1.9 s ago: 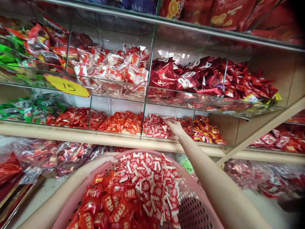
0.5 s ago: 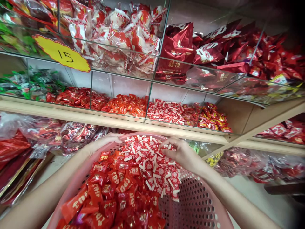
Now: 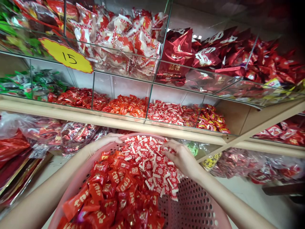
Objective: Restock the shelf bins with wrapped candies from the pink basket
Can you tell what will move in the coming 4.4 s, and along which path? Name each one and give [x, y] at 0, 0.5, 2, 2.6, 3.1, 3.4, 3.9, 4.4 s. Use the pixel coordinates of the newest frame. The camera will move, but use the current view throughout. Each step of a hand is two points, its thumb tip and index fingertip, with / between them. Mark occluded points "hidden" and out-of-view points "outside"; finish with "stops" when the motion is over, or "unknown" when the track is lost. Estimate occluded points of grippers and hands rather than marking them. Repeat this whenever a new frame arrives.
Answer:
right hand: [166, 151]/[161, 148] [168, 153]/[164, 155] [182, 152]/[179, 144] [177, 147]/[173, 144] [173, 147]/[172, 143] [174, 148]/[174, 148] [180, 143]/[176, 142] [158, 145]/[152, 139]

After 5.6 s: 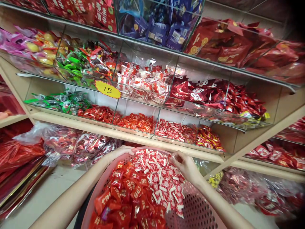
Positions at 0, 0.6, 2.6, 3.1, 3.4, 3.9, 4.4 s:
pink perforated plastic basket: [149, 194] [148, 191] [151, 168] [150, 164] [150, 165] [152, 165] [151, 178]
left hand: [133, 154]/[138, 155] [133, 154]/[140, 152] [133, 152]/[140, 151] [133, 152]/[138, 151] [132, 152]/[138, 150] [134, 152]/[140, 151] [135, 152]/[142, 150]
right hand: [172, 158]/[172, 160] [172, 158]/[173, 161] [171, 125]/[172, 128] [173, 123]/[173, 127] [175, 123]/[173, 128] [175, 124]/[173, 127] [180, 124]/[177, 125]

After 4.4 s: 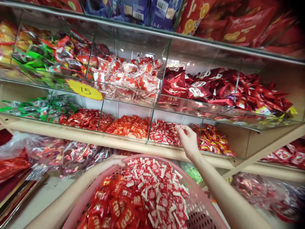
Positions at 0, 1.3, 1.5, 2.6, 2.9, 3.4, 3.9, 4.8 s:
pink perforated plastic basket: [144, 198] [141, 209] [143, 210] [147, 210] [145, 204] [144, 202] [145, 201] [146, 205]
right hand: [178, 127]/[175, 128] [157, 167]/[158, 164] [170, 157]/[163, 159] [165, 159]/[160, 159] [162, 159]/[161, 164] [162, 169]/[159, 157] [173, 157]/[170, 146] [166, 139]/[169, 136]

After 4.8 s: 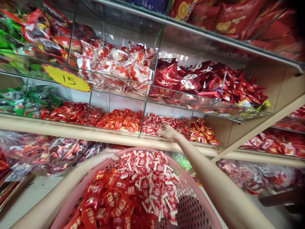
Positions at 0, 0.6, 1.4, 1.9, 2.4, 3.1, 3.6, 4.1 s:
pink perforated plastic basket: [138, 195] [139, 206] [139, 212] stops
handful of small red-and-white candies: [163, 130] [177, 133] hidden hidden hidden hidden hidden hidden
right hand: [158, 132]/[160, 129] [171, 124]/[172, 125] [149, 199]/[150, 203] [152, 196]/[152, 198] [143, 195]/[144, 193] [145, 188]/[148, 185] [149, 189]/[145, 193] [156, 175]/[155, 180]

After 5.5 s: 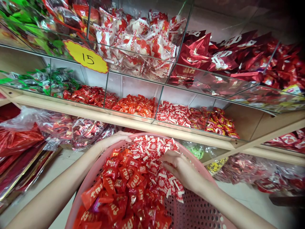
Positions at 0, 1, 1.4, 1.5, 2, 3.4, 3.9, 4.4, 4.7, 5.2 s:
pink perforated plastic basket: [151, 186] [149, 186] [150, 181] [150, 178] [149, 168] hidden [148, 169] [148, 174] stops
handful of small red-and-white candies: hidden hidden hidden hidden hidden hidden hidden [165, 113] [170, 109] [183, 108]
right hand: [163, 163]/[159, 166] [156, 161]/[159, 166] [169, 114]/[170, 114] [172, 108]/[173, 107] [168, 104]/[173, 104] [173, 105]/[171, 108] [159, 117]/[162, 109] [158, 119]/[160, 109] [163, 109]/[166, 107] [185, 95]/[182, 101]

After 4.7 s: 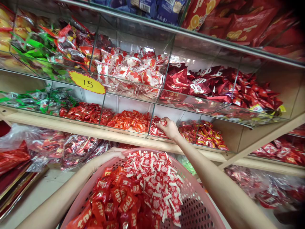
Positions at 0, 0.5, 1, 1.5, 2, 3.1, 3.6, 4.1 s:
pink perforated plastic basket: [143, 195] [143, 195] [143, 200] [142, 201] stops
handful of small red-and-white candies: [163, 124] [175, 123] [166, 158] hidden hidden hidden hidden hidden
right hand: [157, 124]/[159, 122] [176, 112]/[174, 117] [163, 155]/[163, 157] [153, 171]/[155, 169] [160, 163]/[159, 162] [167, 179]/[164, 181] [161, 180]/[159, 181] [163, 162]/[163, 164]

